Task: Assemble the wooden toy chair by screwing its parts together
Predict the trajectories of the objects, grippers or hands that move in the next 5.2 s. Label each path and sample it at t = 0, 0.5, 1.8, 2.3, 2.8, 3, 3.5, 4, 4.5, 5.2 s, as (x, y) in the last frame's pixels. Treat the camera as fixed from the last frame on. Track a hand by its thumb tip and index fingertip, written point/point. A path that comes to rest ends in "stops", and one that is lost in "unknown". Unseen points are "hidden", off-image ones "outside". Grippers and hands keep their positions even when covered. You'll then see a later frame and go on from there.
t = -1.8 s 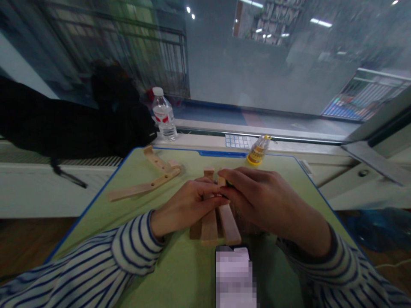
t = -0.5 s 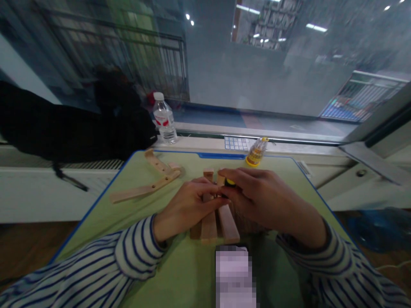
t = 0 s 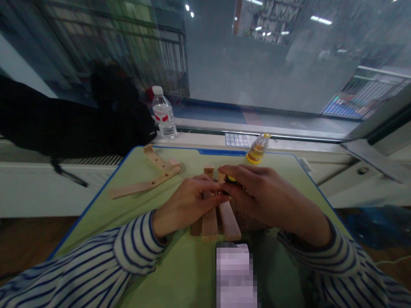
yellow and black screwdriver: hidden hidden (292, 227) (320, 229) (297, 235) (297, 236) (302, 243) (309, 253) (318, 266) (318, 266)
brown wooden chair body with attached legs: (225, 216) (224, 215) (232, 204) (230, 204) (231, 201) (233, 199) (233, 190) (233, 193) (229, 193) (226, 201)
left hand: (226, 196)/(232, 196) (226, 196)/(232, 196) (203, 232)/(204, 190) (197, 237)/(196, 196) (200, 223)/(203, 195) (199, 219)/(205, 193) (204, 208)/(212, 185) (210, 208)/(205, 188) (219, 219)/(217, 190) (213, 233)/(208, 195)
right hand: (227, 188)/(217, 175) (225, 188)/(215, 174) (276, 210)/(276, 204) (310, 222)/(310, 213) (287, 230)/(282, 220) (282, 230)/(275, 212) (265, 220)/(254, 202) (263, 216)/(259, 198) (251, 214)/(248, 199) (284, 229)/(272, 220)

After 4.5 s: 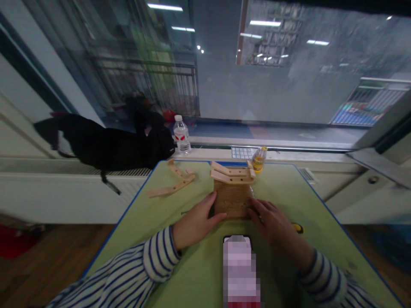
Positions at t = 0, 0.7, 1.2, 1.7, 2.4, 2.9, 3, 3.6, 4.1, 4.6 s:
curved light wooden leg piece: (177, 171) (177, 171) (177, 171) (177, 171) (175, 171) (174, 170) (173, 170) (177, 162) (210, 154) (212, 154)
left hand: (226, 214)/(223, 192) (221, 224)/(217, 196) (198, 214)/(198, 200) (162, 202)/(158, 187) (161, 191)/(162, 183) (163, 193)/(162, 180) (163, 193)/(160, 178) (171, 171)/(174, 163) (204, 154)/(202, 143) (205, 156)/(199, 139)
right hand: (252, 212)/(249, 201) (282, 228)/(272, 220) (268, 221)/(263, 211) (202, 193)/(203, 193) unknown

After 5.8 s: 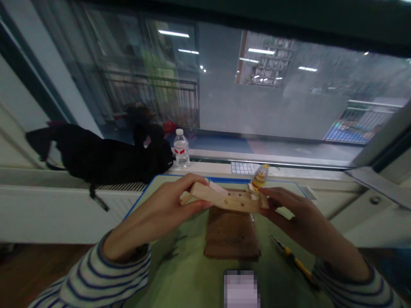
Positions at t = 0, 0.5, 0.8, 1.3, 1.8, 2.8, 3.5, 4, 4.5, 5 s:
curved light wooden leg piece: (228, 201) (227, 205) (229, 213) (229, 217) stops
left hand: (209, 201)/(209, 185) (208, 208)/(203, 190) (215, 223)/(214, 217) (219, 226)/(221, 216) (218, 225)/(219, 213) (222, 223)/(222, 211) (222, 223)/(221, 211) (220, 223)/(220, 210) (222, 223)/(222, 213) (221, 224)/(222, 209)
right hand: (265, 211)/(257, 193) (259, 213)/(254, 198) (259, 220)/(255, 206) (261, 225)/(256, 209) (261, 231)/(256, 211) stops

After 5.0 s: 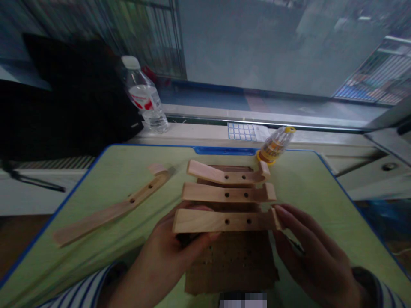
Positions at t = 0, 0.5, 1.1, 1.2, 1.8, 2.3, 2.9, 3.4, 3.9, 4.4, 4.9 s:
curved light wooden leg piece: (227, 222) (227, 222) (227, 222) (227, 222) (227, 222) (228, 222) (228, 223) (231, 242) stops
left hand: (213, 231)/(214, 207) (214, 229)/(215, 208) (212, 232)/(211, 206) (211, 232)/(211, 207) (211, 232)/(211, 209) (210, 233)/(209, 207) (218, 236)/(213, 208) (163, 245)/(156, 209) (110, 278)/(127, 262) (114, 269)/(134, 251) (109, 267)/(124, 237)
right hand: (280, 240)/(280, 214) (280, 240)/(281, 214) (280, 241)/(280, 215) (280, 241)/(280, 215) (279, 241)/(279, 214) (279, 240)/(279, 213) (284, 242)/(290, 215) (319, 255)/(349, 237) outside (140, 302)/(150, 293) (144, 291)/(150, 287)

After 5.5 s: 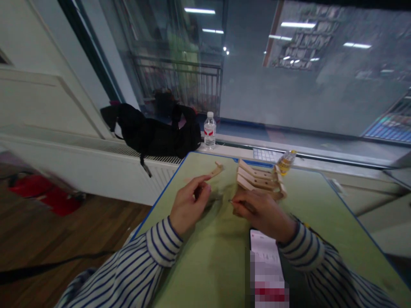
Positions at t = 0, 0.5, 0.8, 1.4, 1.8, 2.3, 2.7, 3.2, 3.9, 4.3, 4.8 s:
small dark screw: (231, 201) (254, 200) (279, 187) (285, 182) (277, 178) (270, 185) (269, 188) hidden hidden hidden (268, 191)
left hand: (210, 187)/(211, 179) (236, 170)/(236, 159) (241, 162)/(241, 156) (237, 182)/(234, 168) (237, 184)/(235, 172) (240, 186)/(238, 171) stops
right hand: (236, 205)/(233, 206) (261, 207)/(257, 204) (286, 194)/(285, 192) (290, 185)/(291, 179) (281, 181)/(278, 180) (276, 185)/(272, 185) (273, 188)/(270, 188) (274, 189)/(269, 188) stops

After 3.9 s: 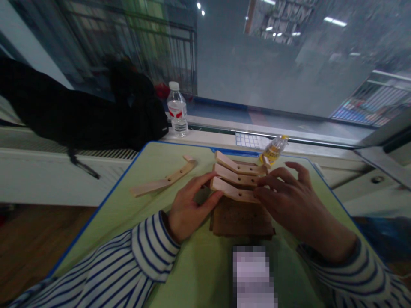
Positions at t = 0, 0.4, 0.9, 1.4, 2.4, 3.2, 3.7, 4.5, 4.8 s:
yellow and black screwdriver: (302, 232) (302, 232) (302, 232) (302, 232) (302, 232) (311, 241) (316, 235) (361, 181) (291, 166)
right hand: (264, 196)/(257, 197) (263, 197)/(257, 198) (265, 195)/(258, 195) (265, 197)/(258, 196) (301, 201)/(295, 190) (313, 251)/(307, 238) (320, 247)/(313, 238) (365, 186)/(370, 161) (293, 167)/(302, 141)

